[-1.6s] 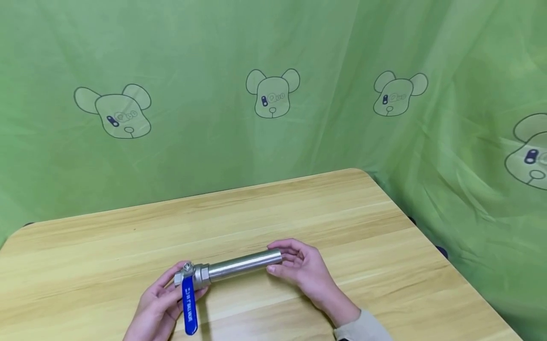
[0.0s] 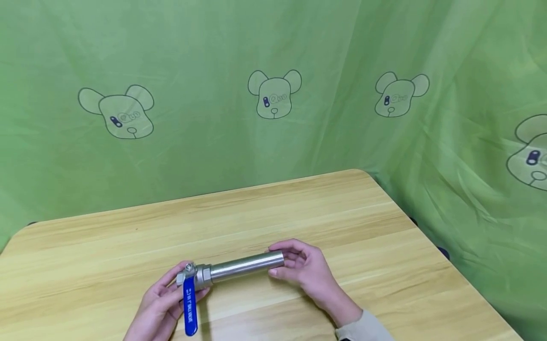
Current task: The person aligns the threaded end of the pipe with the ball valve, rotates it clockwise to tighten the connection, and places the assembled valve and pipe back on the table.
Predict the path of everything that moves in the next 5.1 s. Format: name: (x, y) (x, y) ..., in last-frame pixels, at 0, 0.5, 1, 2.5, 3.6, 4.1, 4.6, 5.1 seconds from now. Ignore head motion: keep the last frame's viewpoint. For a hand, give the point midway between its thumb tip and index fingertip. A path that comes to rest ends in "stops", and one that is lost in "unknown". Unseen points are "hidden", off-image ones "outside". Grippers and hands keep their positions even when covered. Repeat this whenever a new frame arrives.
ball valve with blue handle: (193, 278) (194, 277) (196, 282) (195, 282) (196, 281) (202, 276) stops
left hand: (207, 271) (209, 270) (213, 274) (210, 274) (214, 274) stops

